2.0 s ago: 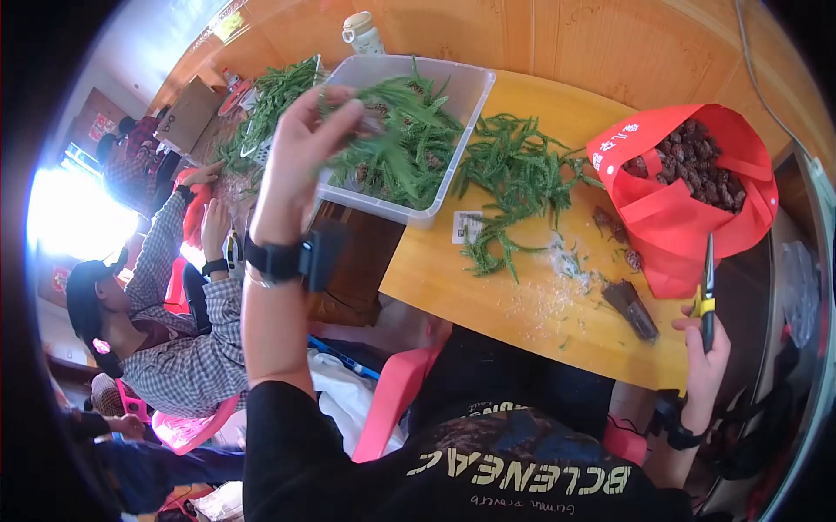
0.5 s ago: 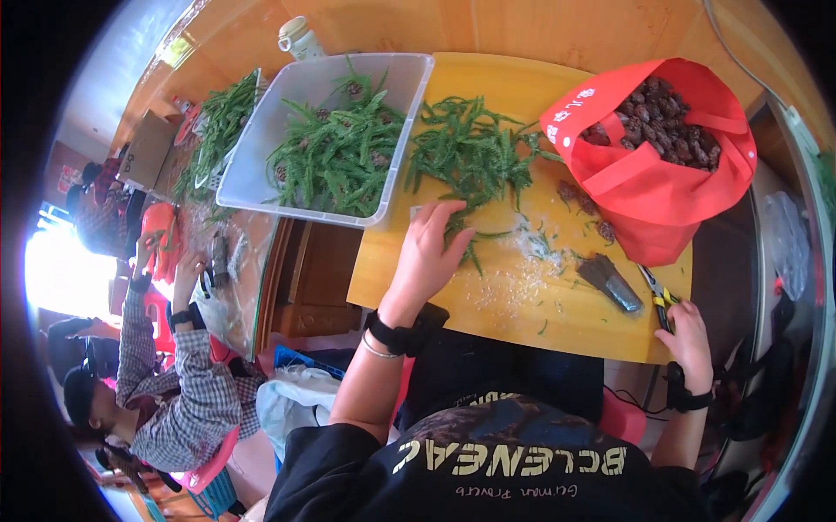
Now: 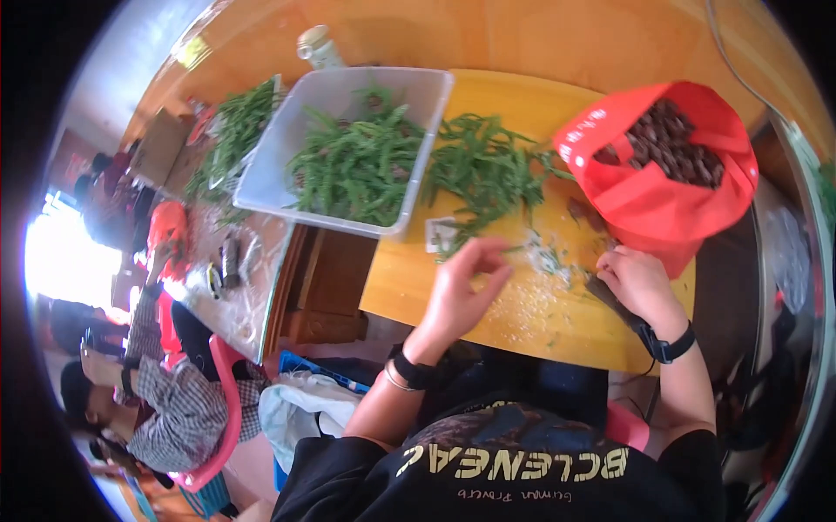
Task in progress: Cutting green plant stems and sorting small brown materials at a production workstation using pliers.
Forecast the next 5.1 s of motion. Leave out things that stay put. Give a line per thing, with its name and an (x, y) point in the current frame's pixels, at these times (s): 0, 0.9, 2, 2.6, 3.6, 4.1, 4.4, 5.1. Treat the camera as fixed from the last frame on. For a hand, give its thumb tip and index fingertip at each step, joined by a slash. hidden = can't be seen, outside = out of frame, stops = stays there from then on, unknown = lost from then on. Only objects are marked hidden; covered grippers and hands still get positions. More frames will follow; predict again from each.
thin brown wire: hidden hidden hidden hidden (595, 286) (584, 301) (588, 294) (590, 292)
left hand: (507, 270)/(506, 247) (539, 274)/(535, 258) (568, 280)/(571, 268) (573, 238)/(578, 213) (583, 315)/(572, 270) (582, 323)/(558, 272) (582, 323)/(560, 274) (548, 285)/(565, 275)
right hand: (606, 273)/(608, 270) (598, 267)/(602, 266) (591, 249)/(594, 246) (601, 255)/(601, 250) (610, 294)/(626, 290) (587, 311)/(608, 311) (589, 305)/(608, 306) (593, 300)/(612, 294)

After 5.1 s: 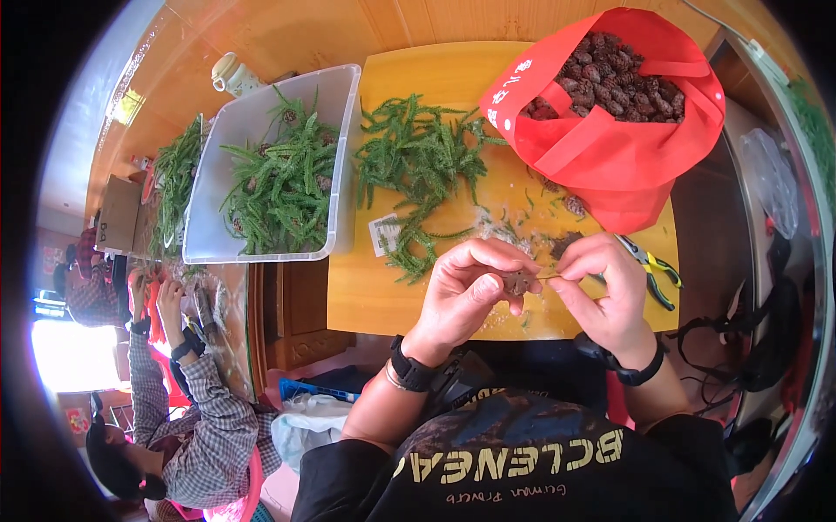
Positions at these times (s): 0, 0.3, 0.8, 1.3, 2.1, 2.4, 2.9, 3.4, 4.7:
small brown pine cone: (517, 282) (516, 296) (515, 311) (519, 290) (527, 301) (516, 295) (532, 306) (532, 306) (508, 267)
thin brown wire: (546, 277) (541, 283) (540, 284) (539, 286) (533, 278) (531, 292) (554, 291) (544, 298) (531, 258)
left hand: (490, 281)/(512, 263) (488, 284)/(512, 279) (522, 287)/(527, 293) (514, 280)/(520, 275) (515, 292)/(528, 287) (502, 282)/(518, 274) (522, 303)/(532, 293) (527, 307)/(534, 296) (501, 269)/(506, 254)
right hand: (554, 281)/(573, 273) (559, 278)/(559, 268) (564, 300)/(506, 271) (562, 277)/(542, 228) (540, 260)/(537, 262) (538, 302)/(520, 268) (548, 320)/(536, 284) (552, 315)/(546, 293) (622, 269)/(627, 239)

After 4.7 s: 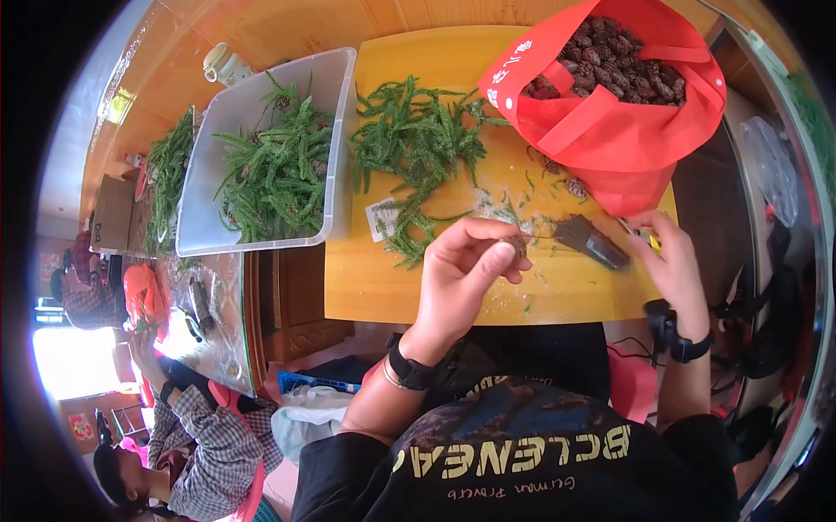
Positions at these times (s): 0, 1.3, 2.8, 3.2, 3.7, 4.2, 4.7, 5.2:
yellow and black pliers: (649, 240) (622, 265) (591, 273) (592, 273) (592, 272) (593, 269) (655, 250) (639, 253)
small brown pine cone: (513, 248) (529, 257) (517, 243) (518, 244) (514, 241) (514, 237) (503, 235) (522, 266)
thin brown wire: (537, 238) (533, 234) (523, 220) (526, 221) (524, 218) (524, 215) (517, 221) (523, 245)
left hand: (506, 249)/(510, 234) (508, 246)/(519, 233) (516, 254)/(512, 237) (517, 250)/(513, 233) (514, 248)/(508, 228) (514, 254)/(508, 234) (510, 251)/(497, 209) (531, 280)/(524, 248)
right hand: (626, 252)/(630, 222) (632, 301)/(650, 291) (601, 305)/(624, 299) (600, 304)/(618, 299) (601, 302)/(618, 299) (602, 298)/(619, 295) (661, 271)/(677, 271) (630, 271)/(625, 244)

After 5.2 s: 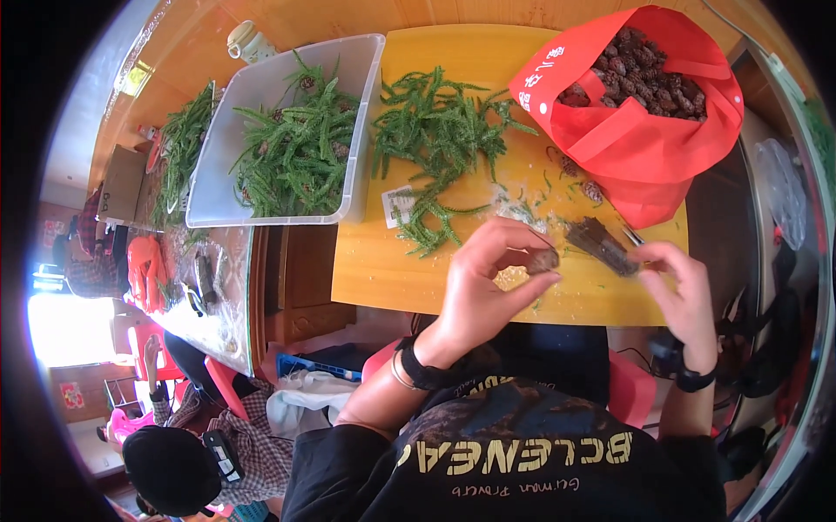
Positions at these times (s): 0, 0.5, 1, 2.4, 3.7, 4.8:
small brown pine cone: (541, 261) (568, 259) (586, 245) (586, 239) (585, 241) (594, 260)
thin brown wire: (543, 240) hidden hidden hidden (592, 221) hidden
green fir sprig: (427, 221) (438, 225) (434, 213) (533, 231) (535, 236) (530, 266)
left hand: (548, 277)/(544, 243) (470, 241)/(444, 218) (429, 221)/(432, 206) (518, 280)/(502, 236) (511, 265)/(499, 259) (534, 275)/(524, 237)
right hand: (643, 277)/(639, 251) (566, 265)/(559, 243) (582, 242)/(574, 234) (552, 239)/(579, 235) (566, 233)/(580, 233) (558, 265)/(589, 260)

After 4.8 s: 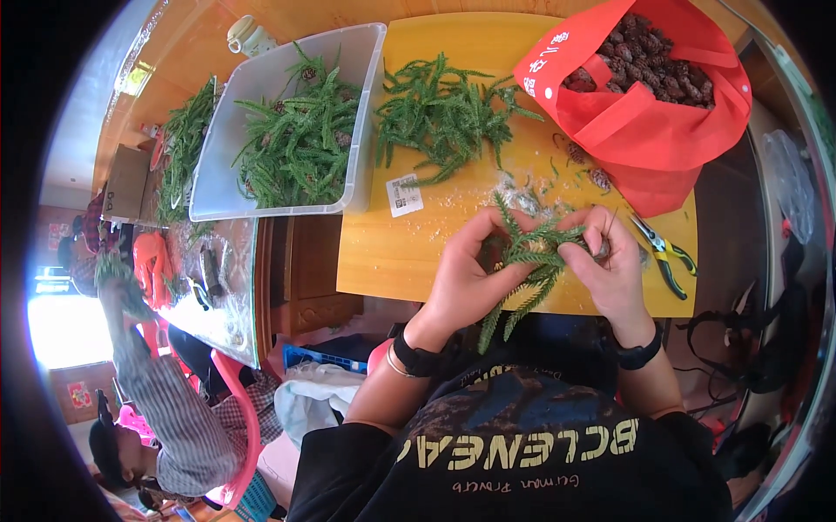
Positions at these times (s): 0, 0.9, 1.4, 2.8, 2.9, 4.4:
small brown pine cone: (600, 248) (595, 257) (597, 269) (548, 252) (548, 251) (537, 241)
thin brown wire: hidden hidden (578, 269) (526, 226) (526, 226) (505, 223)
green fir sprig: (533, 253) (529, 260) (526, 239) (528, 244) (528, 244) (520, 237)
left hand: (538, 263)/(528, 224) (517, 260)/(512, 245) (499, 241)/(491, 228) (523, 251)/(516, 244) (523, 250)/(516, 243) (526, 252)/(506, 243)
right hand: (563, 252)/(595, 247) (560, 260)/(590, 256) (588, 280)/(583, 250) (542, 275)/(570, 197) (541, 275)/(569, 196) (555, 271)/(554, 199)

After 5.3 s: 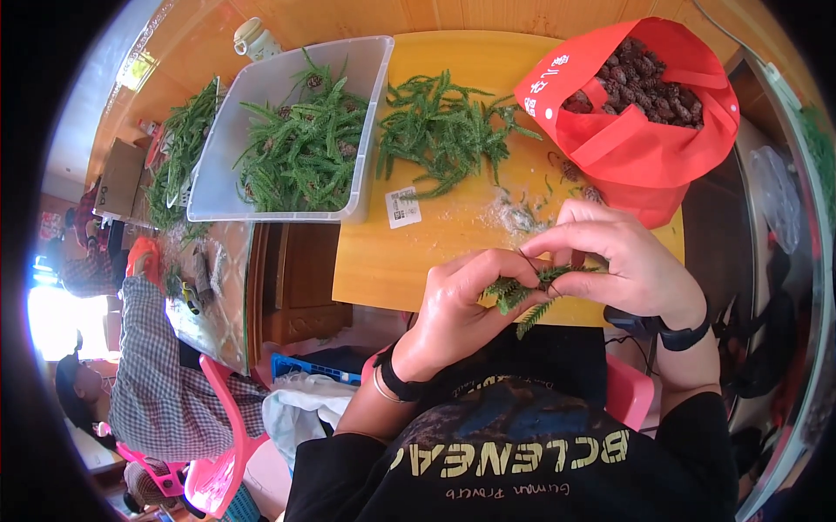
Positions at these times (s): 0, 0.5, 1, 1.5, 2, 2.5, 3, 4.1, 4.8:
yellow and black pliers: (655, 260) (655, 260) (655, 260) (655, 260) (655, 260) (655, 260) (655, 260) (674, 288) (604, 308)
thin brown wire: (530, 262) hidden hidden hidden (549, 246) (548, 248) (547, 249) (541, 270) (539, 311)
green fir sprig: (529, 287) (532, 307) (532, 311) (542, 261) (536, 276) (545, 281) (544, 282) (528, 321) (525, 338)
left hand: (541, 296)/(524, 279) (551, 315)/(536, 296) (559, 317)/(545, 294) (544, 277)/(541, 270) (548, 283)/(533, 267) (558, 293)/(557, 264) (553, 292)/(533, 270) (501, 306)/(501, 273) (511, 314)/(516, 295)
right hand: (557, 290)/(533, 253) (558, 306)/(556, 279) (561, 301)/(573, 282) (557, 264)/(579, 255) (566, 268)/(573, 257) (570, 275)/(579, 268) (584, 292)/(583, 262) (674, 305)/(678, 310) (610, 337)/(626, 317)

